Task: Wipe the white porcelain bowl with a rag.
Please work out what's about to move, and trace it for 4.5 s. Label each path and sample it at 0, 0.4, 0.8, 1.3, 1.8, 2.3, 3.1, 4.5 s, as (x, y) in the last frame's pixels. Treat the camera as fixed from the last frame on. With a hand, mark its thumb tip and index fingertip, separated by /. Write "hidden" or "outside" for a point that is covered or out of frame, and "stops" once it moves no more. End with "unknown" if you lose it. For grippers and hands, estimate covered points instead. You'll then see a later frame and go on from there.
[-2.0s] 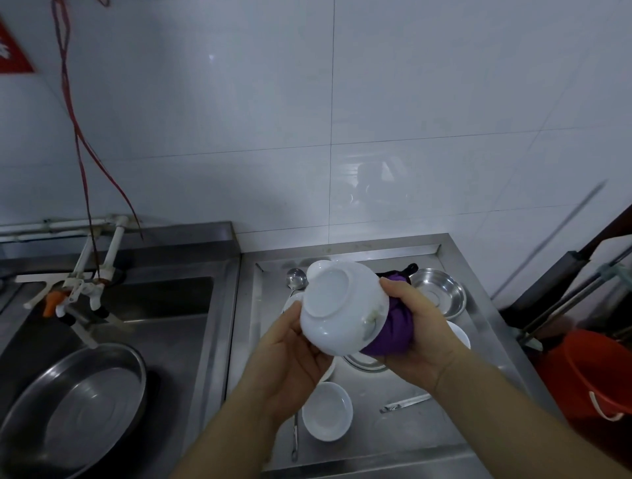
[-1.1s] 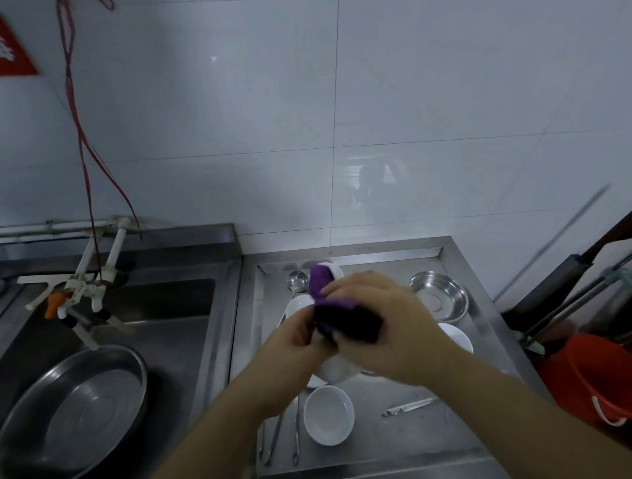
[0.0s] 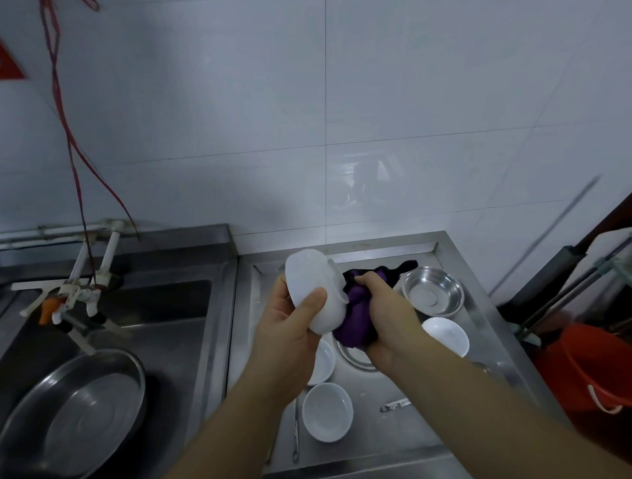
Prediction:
purple and black rag: (359, 308) (354, 309) (348, 313) (311, 284) (340, 258) (370, 293) (400, 336) (490, 319)
white porcelain bowl: (316, 290) (313, 289) (317, 279) (326, 295) (335, 311) (338, 312) (352, 306) (456, 331)
left hand: (323, 293)/(312, 262) (298, 268)/(306, 258) (318, 276)/(322, 266) (301, 276)/(319, 271) (311, 296)/(324, 284) (325, 302)/(337, 290) (376, 332)/(384, 318) (435, 329)/(434, 328)
right hand: (350, 278)/(344, 281) (342, 284)/(341, 286) (345, 275)/(337, 280) (315, 320)/(301, 274) (337, 251)/(333, 257) (369, 271)/(356, 287) (373, 303)/(371, 307) (479, 327)/(483, 324)

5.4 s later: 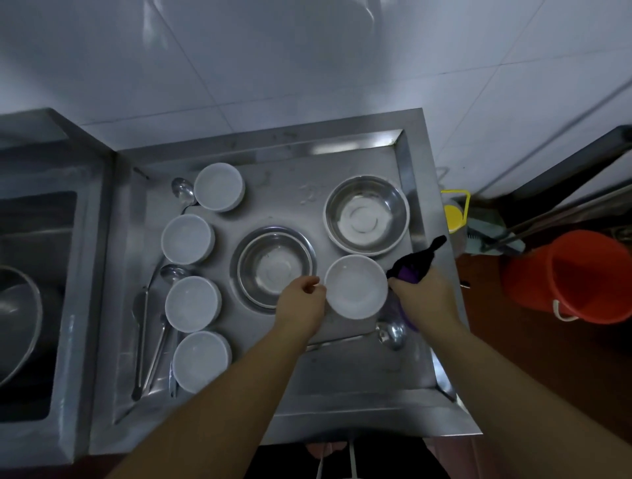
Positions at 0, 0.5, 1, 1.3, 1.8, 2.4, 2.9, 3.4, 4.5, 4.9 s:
purple and black rag: (411, 271) (329, 296) (225, 371) (219, 371) (233, 367) (107, 385) outside outside outside outside
white porcelain bowl: (201, 361) (201, 361) (203, 360) (211, 356) (218, 360) (175, 361) (49, 356) outside outside outside
left hand: (319, 285)/(316, 277) (234, 337)/(239, 326) (163, 382)/(165, 377) (175, 370)/(177, 361) (185, 377)/(185, 368) (134, 384)/(156, 366) outside/(46, 347) outside unknown
right hand: (392, 279)/(404, 272) (324, 307)/(330, 307) (222, 380)/(235, 366) (216, 384)/(227, 370) (228, 382)/(238, 373) (72, 406)/(112, 362) outside outside outside outside

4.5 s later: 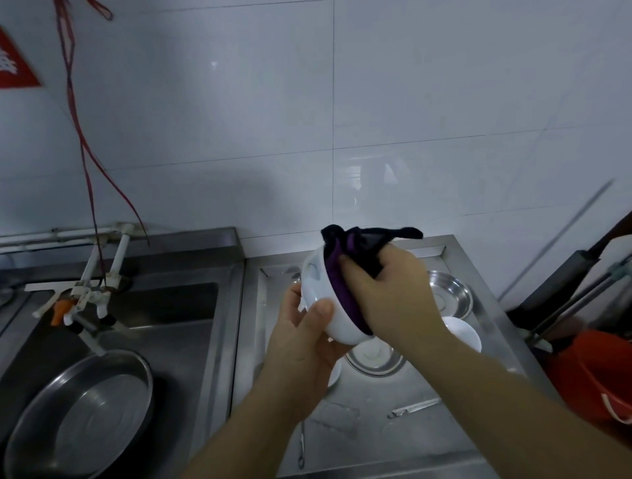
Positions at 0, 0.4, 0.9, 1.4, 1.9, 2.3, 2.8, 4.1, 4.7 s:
purple and black rag: (354, 259) (362, 300) (356, 291) (387, 325) (396, 351) (399, 348) (387, 342) (377, 318) (359, 333)
white porcelain bowl: (331, 296) (331, 298) (329, 304) (346, 312) (351, 335) (356, 315) (333, 303) (339, 301) (320, 319)
left hand: (343, 301)/(331, 272) (343, 313)/(325, 277) (348, 320)/(321, 282) (372, 351)/(338, 282) (367, 374)/(342, 293) (320, 327)/(341, 326) (306, 305)/(318, 292) (343, 331)/(343, 290) (306, 306)/(309, 293)
right hand: (339, 251)/(350, 275) (340, 285)/(351, 298) (338, 269)/(337, 287) (354, 288)/(339, 298) (362, 308)/(337, 311) (383, 296)/(351, 296) (380, 298)/(359, 308) (370, 279)/(347, 286) (349, 294)/(341, 311)

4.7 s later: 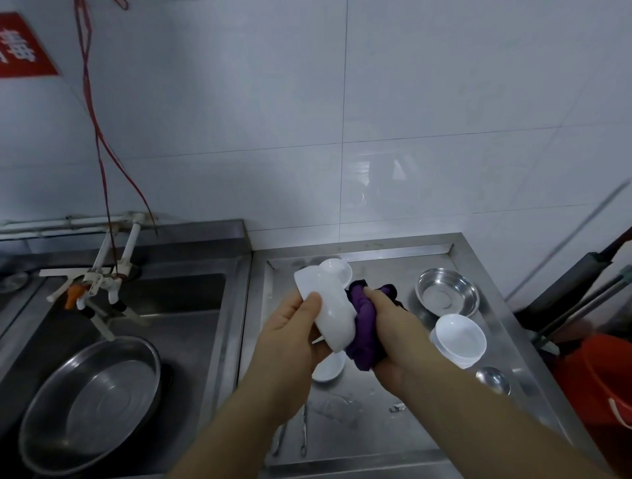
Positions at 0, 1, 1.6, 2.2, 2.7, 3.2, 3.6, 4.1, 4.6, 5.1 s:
purple and black rag: (364, 324) (353, 276) (377, 324) (426, 344) (499, 349) (522, 327) (503, 332) (499, 327) (500, 297) (398, 335)
white porcelain bowl: (327, 307) (333, 326) (328, 313) (380, 317) (451, 327) (480, 323) (468, 331) stops
left hand: (313, 295)/(316, 283) (314, 312)/(331, 301) (351, 342)/(356, 310) (361, 309)/(353, 286) (421, 318)/(435, 309) (455, 317)/(452, 316) (444, 325)/(444, 325) (439, 324)/(438, 323) (420, 327)/(413, 325) (338, 362)/(329, 355)
right hand: (355, 285)/(347, 302) (347, 260)/(346, 271) (363, 288)/(362, 302) (407, 315)/(400, 314) (476, 331)/(477, 329) (503, 323)/(514, 322) (490, 333)/(498, 334) (485, 332)/(500, 329) (490, 304)/(501, 308) (401, 348)/(403, 344)

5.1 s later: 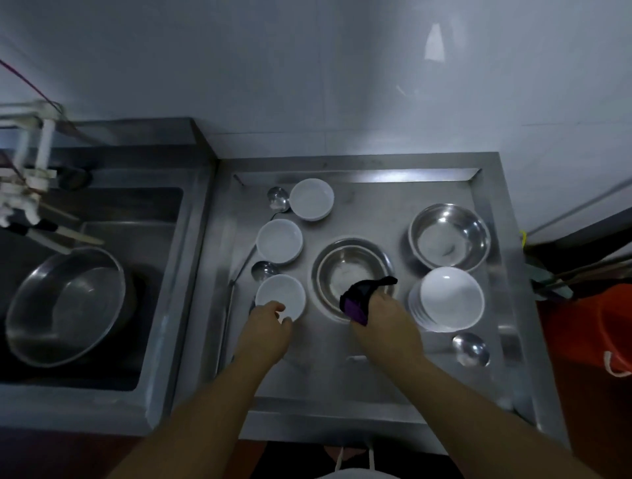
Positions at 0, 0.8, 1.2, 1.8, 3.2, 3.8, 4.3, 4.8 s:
purple and black rag: (359, 299) (320, 317) (330, 317) (288, 288) (297, 370) (313, 348) (363, 324) (397, 392)
white porcelain bowl: (280, 297) (282, 298) (289, 318) (285, 303) (268, 319) (265, 296) (282, 311) (326, 298)
left hand: (287, 316)/(282, 304) (270, 315)/(271, 324) (270, 317)/(270, 326) (282, 312)/(298, 288) (220, 312)/(313, 272) (239, 332)/(283, 235) (283, 381)/(286, 242) (249, 266)/(318, 289)
right hand: (359, 316)/(364, 311) (316, 332)/(322, 326) (318, 332)/(326, 336) (266, 301)/(276, 276) (257, 304)/(255, 276) (262, 275)/(265, 303) (339, 237)/(279, 248) (385, 305)/(331, 245)

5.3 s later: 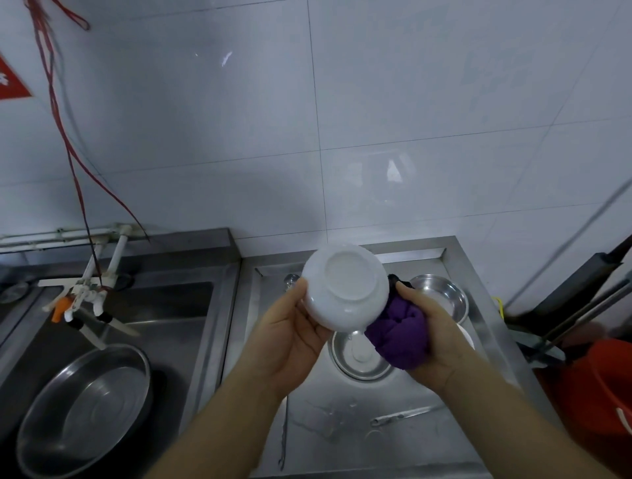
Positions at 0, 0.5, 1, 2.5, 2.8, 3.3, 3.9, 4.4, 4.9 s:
purple and black rag: (398, 330) (387, 257) (389, 267) (343, 291) (361, 287) (378, 308) (387, 331) (409, 402) (467, 439)
white porcelain bowl: (345, 286) (347, 312) (342, 309) (318, 292) (350, 329) (347, 306) (337, 312) (368, 359) (419, 399)
left hand: (305, 283)/(328, 276) (345, 305)/(350, 299) (330, 311)/(340, 301) (326, 303)/(345, 294) (340, 324)/(357, 310) (346, 321)/(358, 303) (344, 346)/(358, 325) (333, 351)/(342, 350) (389, 384)/(397, 386)
right hand: (393, 285)/(376, 286) (371, 268)/(374, 243) (378, 257)/(372, 250) (328, 314)/(323, 279) (345, 284)/(345, 283) (372, 269)/(368, 285) (356, 305)/(365, 307) (397, 369)/(397, 367) (444, 413)/(453, 415)

